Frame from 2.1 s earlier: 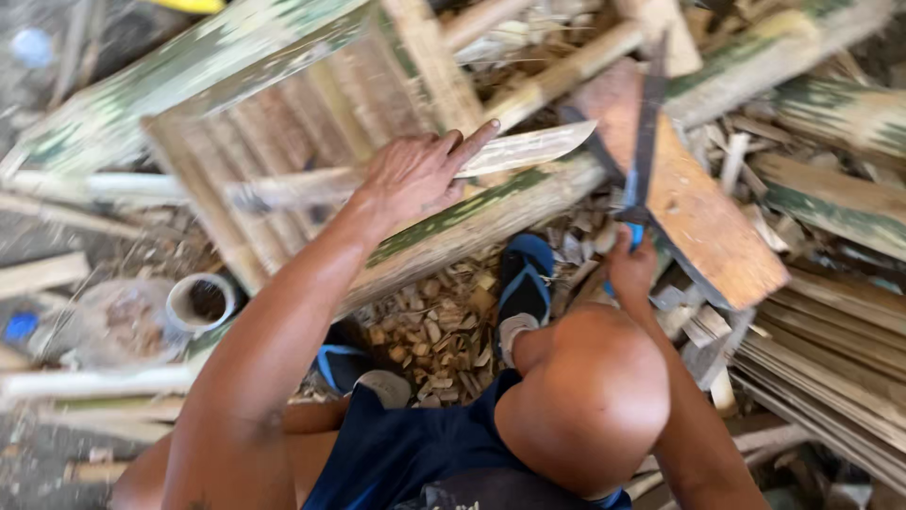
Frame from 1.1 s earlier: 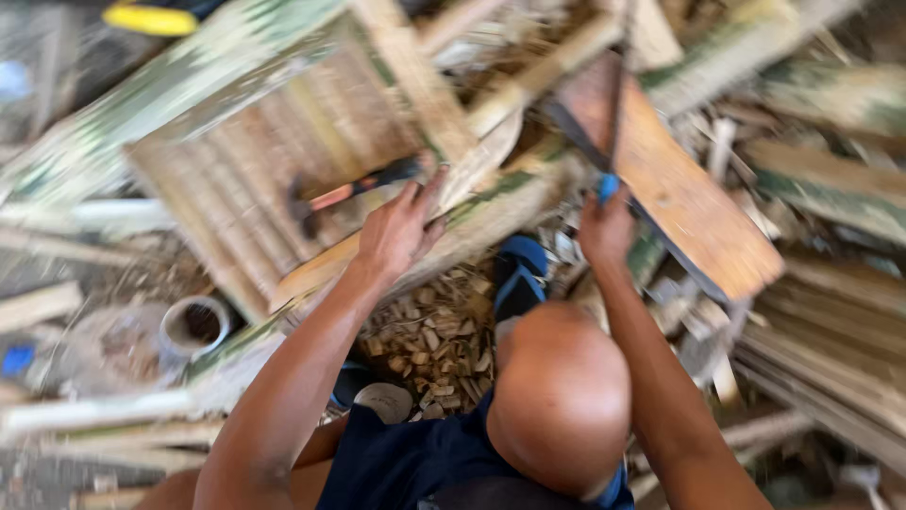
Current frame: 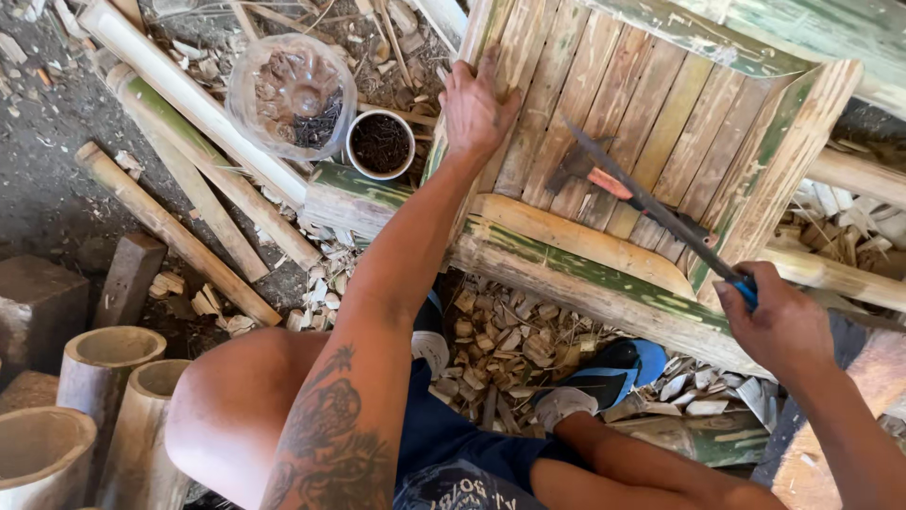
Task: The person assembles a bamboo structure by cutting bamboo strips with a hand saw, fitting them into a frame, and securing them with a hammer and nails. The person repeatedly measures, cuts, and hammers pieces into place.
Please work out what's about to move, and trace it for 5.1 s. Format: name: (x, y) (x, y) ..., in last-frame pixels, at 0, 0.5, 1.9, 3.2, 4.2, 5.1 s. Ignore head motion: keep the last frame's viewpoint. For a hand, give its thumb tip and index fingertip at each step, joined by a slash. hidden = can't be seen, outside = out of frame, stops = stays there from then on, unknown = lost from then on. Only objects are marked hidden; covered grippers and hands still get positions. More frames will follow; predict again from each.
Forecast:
machete with blue handle: (665, 215) outside outside (878, 326) (757, 202) (640, 187)
bamboo strip with tapered ends: (456, 135) (695, 228) (802, 268) (722, 171) (451, 124) (463, 95)
left hand: (512, 96)/(489, 45) (739, 247)/(757, 209) (829, 292)/(827, 258) (760, 221)/(833, 222) (490, 115)/(460, 60) (497, 69)/(470, 35)
right hand: (720, 290)/(741, 276) (821, 306)/(832, 312) (881, 300)/(899, 306) (777, 373)/(765, 374) (743, 293)/(748, 302) (673, 258)/(689, 252)

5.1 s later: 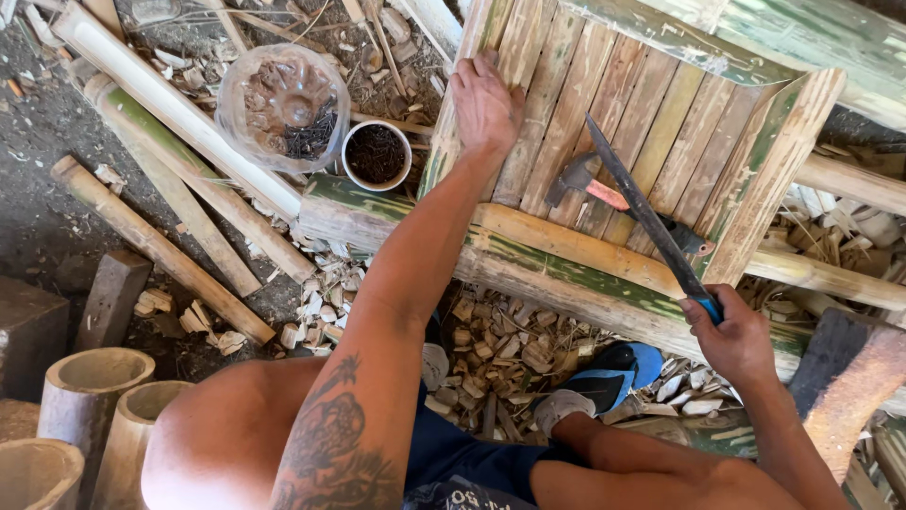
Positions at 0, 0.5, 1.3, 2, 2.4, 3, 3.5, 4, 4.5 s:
machete with blue handle: (654, 227) (700, 256) (816, 330) outside outside outside outside outside outside
bamboo strip with tapered ends: (474, 113) (478, 132) (484, 136) (686, 211) (813, 266) (773, 289) (782, 302) (789, 304) (800, 288)
reddish wooden chopping block: (854, 397) (854, 397) (854, 397) (854, 397) (891, 437) outside stops
left hand: (512, 90)/(487, 51) (526, 96)/(495, 55) (525, 91)/(492, 53) (643, 226)/(696, 189) (750, 281)/(817, 243) (737, 302)/(769, 269) (771, 319)/(791, 300) (764, 320)/(779, 297) (757, 310)/(746, 287)
right hand: (685, 304)/(699, 297) (662, 317)/(658, 293) (668, 322)/(676, 310) (871, 448)/(865, 442) (824, 369)/(821, 364) (816, 336)/(846, 343) (818, 325)/(830, 331) (847, 321)/(877, 332) (843, 323)/(859, 337)

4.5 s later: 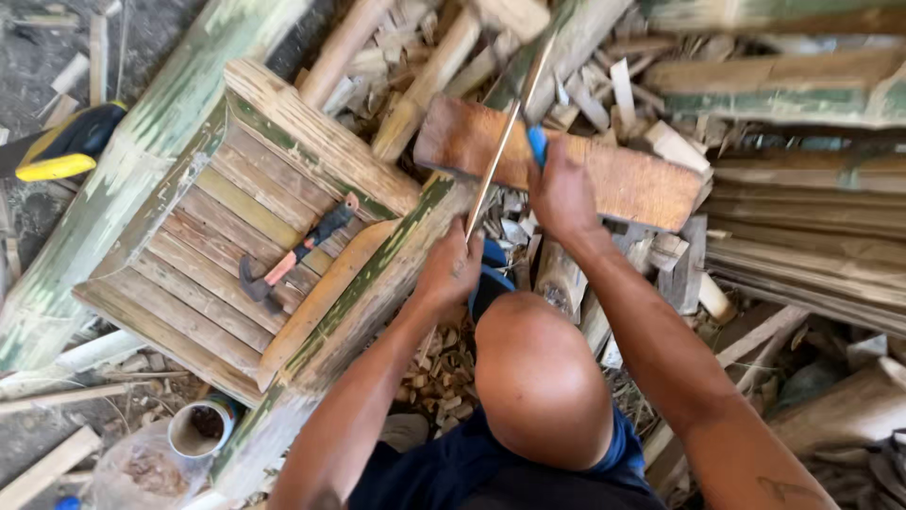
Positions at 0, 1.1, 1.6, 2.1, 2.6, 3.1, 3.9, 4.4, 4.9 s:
machete with blue handle: (527, 92) (475, 171) (479, 166) (475, 168) (481, 164) (524, 170) (505, 166) (504, 174) (468, 172)
bamboo strip with tapered ends: (478, 201) (403, 181) (389, 189) (378, 194) (371, 193) (365, 198) (438, 211) (389, 181) (332, 164)
left hand: (478, 246)/(466, 236) (406, 202)/(430, 173) (411, 214)/(431, 184) (413, 206)/(439, 181) (419, 224)/(423, 182) (412, 213)/(424, 176) (428, 229)/(426, 210) (412, 190)/(396, 152) (404, 161)/(369, 151)
right hand: (525, 179)/(544, 169) (521, 229)/(535, 217) (514, 227)/(527, 219) (513, 232)/(524, 222) (524, 225)/(535, 220) (530, 239)/(541, 234) (514, 235)/(510, 240) (517, 234)/(517, 243) (502, 254)/(503, 254)

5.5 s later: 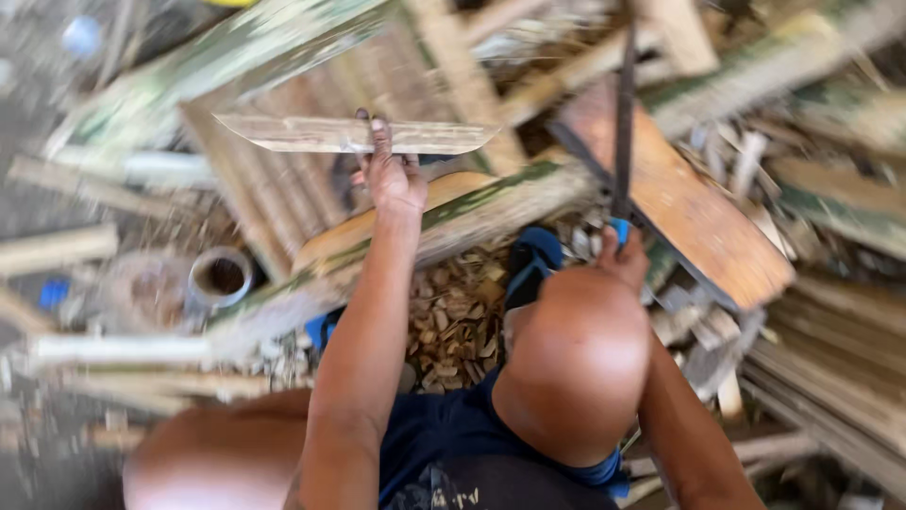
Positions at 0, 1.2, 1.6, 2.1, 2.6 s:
machete with blue handle: (624, 142) (404, 139) stops
bamboo strip with tapered ends: (357, 136) (279, 218) (280, 212) (288, 211) (292, 210)
claw hammer with orange and black handle: (347, 177) (421, 198) (417, 197) (369, 287) (371, 291)
left hand: (380, 128)/(370, 118) (313, 220)/(278, 208) (318, 255)/(286, 204) (321, 260)/(296, 196) (323, 256)/(292, 192)
right hand: (606, 232)/(607, 240) (448, 191)/(448, 180) (445, 198)/(443, 181) (395, 293)/(388, 280) (397, 274)/(372, 278)

